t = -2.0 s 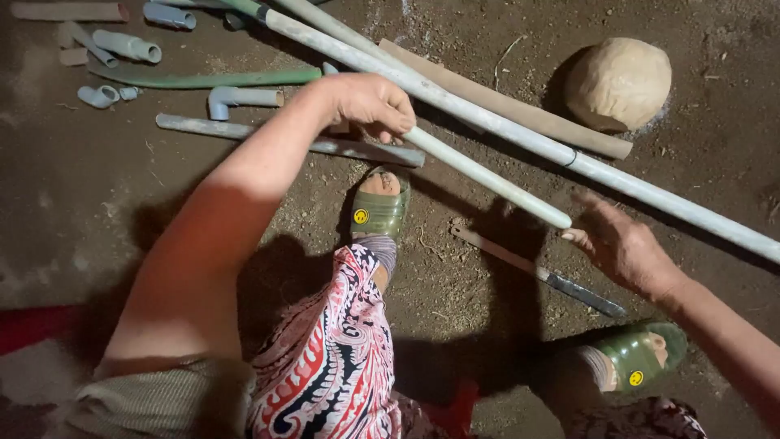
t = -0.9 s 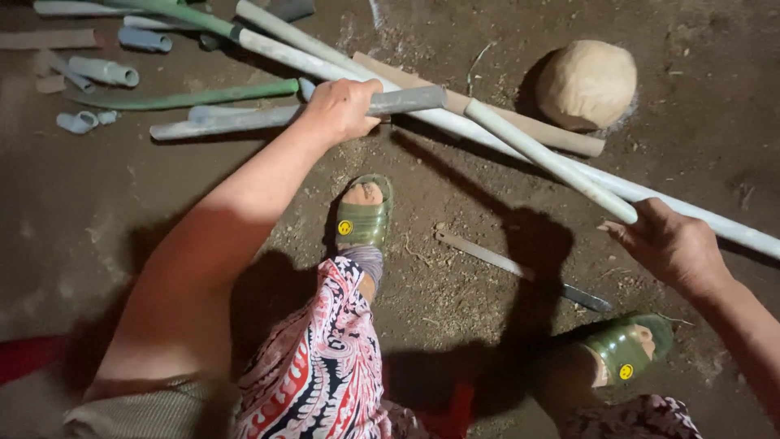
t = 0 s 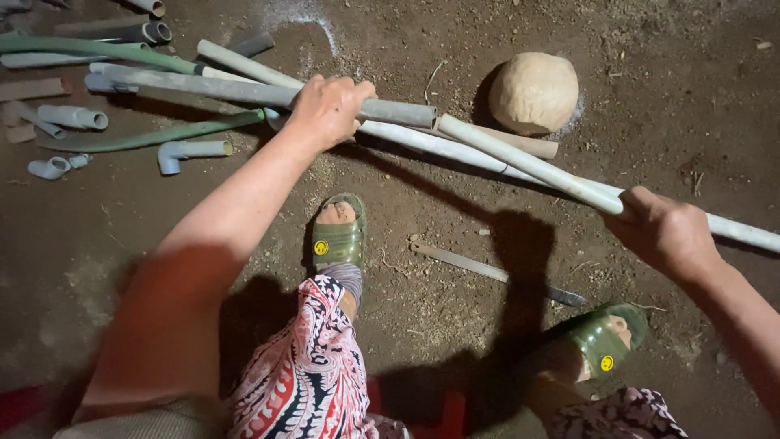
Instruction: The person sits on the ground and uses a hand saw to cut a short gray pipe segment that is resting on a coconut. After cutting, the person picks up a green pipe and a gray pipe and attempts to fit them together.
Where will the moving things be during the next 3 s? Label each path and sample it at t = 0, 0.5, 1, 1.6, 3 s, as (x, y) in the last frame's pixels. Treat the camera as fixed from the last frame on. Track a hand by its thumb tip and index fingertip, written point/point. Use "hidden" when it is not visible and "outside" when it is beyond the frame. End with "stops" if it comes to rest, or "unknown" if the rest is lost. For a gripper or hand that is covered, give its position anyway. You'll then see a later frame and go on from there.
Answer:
pale green pipe: (536, 167) (545, 163) (549, 156) (549, 160) (433, 113)
long gray pipe: (262, 94) (285, 65) (299, 76) (290, 59) (248, 111)
left hand: (346, 114)/(363, 106) (363, 107)/(379, 90) (367, 103)/(387, 88) (369, 93)/(391, 88) (389, 116)/(389, 103)
right hand: (618, 213)/(636, 220) (628, 214)/(651, 215) (635, 209)/(659, 217) (631, 208)/(651, 208) (598, 221)/(608, 199)

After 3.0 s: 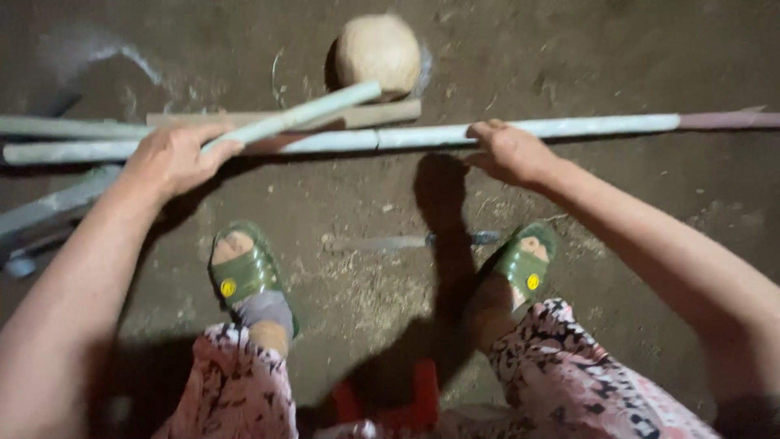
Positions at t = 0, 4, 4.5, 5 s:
pale green pipe: (278, 123) (332, 199) stops
long gray pipe: (37, 213) (59, 312) stops
short dark gray pipe: hidden (40, 167) outside outside
left hand: (231, 145)/(229, 131) (98, 138)/(97, 132) (6, 120)/outside outside

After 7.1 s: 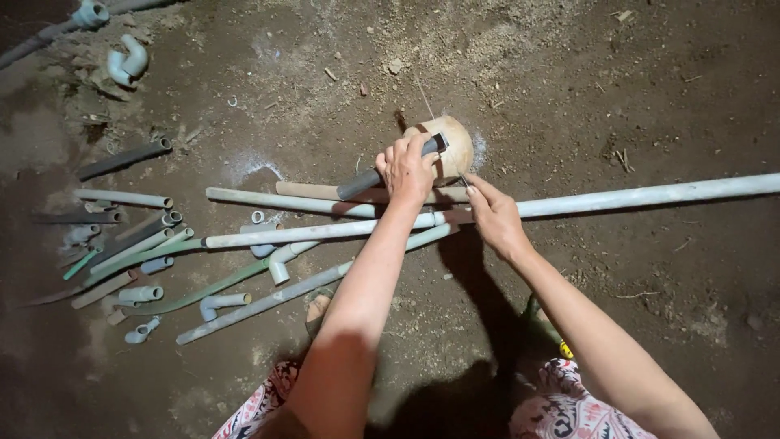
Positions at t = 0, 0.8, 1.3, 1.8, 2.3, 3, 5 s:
short dark gray pipe: (391, 167) (389, 167) (389, 166) (393, 162) (393, 164) (395, 166) (368, 116)
black-handled hand saw: (451, 152) (459, 175) (446, 146) (448, 136) (459, 159) (452, 143) hidden
left hand: (438, 156)/(427, 136) (434, 158)/(427, 139) (435, 156)/(427, 137) (437, 155)/(430, 136) (439, 154)/(432, 136) (441, 155)/(435, 136) (321, 47)/(303, 23)
right hand: (470, 192)/(463, 176) (479, 211)/(471, 196) (464, 187)/(458, 170) (467, 178)/(460, 161) (473, 192)/(466, 177) (470, 177)/(462, 161) unknown

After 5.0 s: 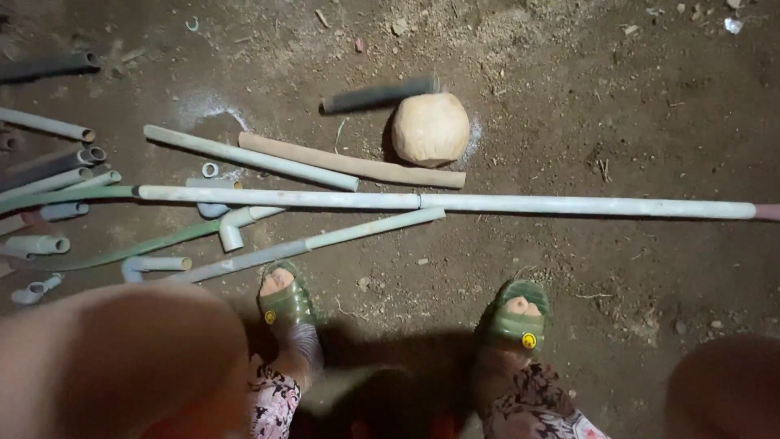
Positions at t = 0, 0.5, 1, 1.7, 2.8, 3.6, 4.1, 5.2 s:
short dark gray pipe: (378, 95) (378, 95) (378, 95) (362, 65) (392, 179) (400, 179) (399, 179) (394, 183)
black-handled hand saw: hidden hidden hidden (600, 173) (476, 204) (479, 197) (469, 173) (462, 164)
left hand: outside (353, 28)/(343, 8) (365, 21)/outside (382, 70)/(382, 42) (429, 172)/(428, 140) (423, 174)/(434, 139) (419, 162)/(435, 139) (421, 164)/(438, 144)

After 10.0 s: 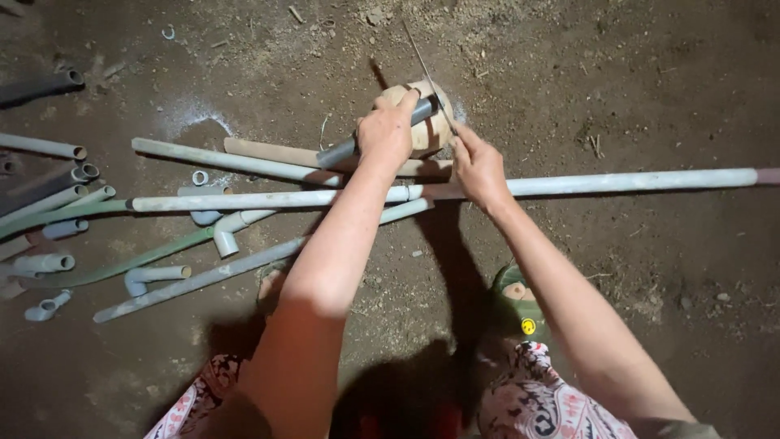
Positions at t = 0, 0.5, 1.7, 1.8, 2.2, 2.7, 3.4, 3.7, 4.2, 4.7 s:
black-handled hand saw: (440, 102) (440, 103) (448, 120) (452, 130) (440, 103) (443, 108) (466, 153) (460, 153) (441, 114) (455, 138)
left hand: (402, 117)/(416, 93) (403, 119)/(416, 92) (401, 123)/(412, 91) (400, 119)/(413, 92) (402, 129)/(413, 88) (426, 109)/(414, 93) stops
right hand: (454, 144)/(448, 123) (451, 138)/(447, 121) (461, 163)/(458, 140) (470, 187)/(468, 165) (450, 143)/(447, 123) (453, 142)/(448, 120) (484, 191)/(475, 175) (481, 196)/(472, 178) (451, 144)/(446, 125) (471, 171)/(467, 155)

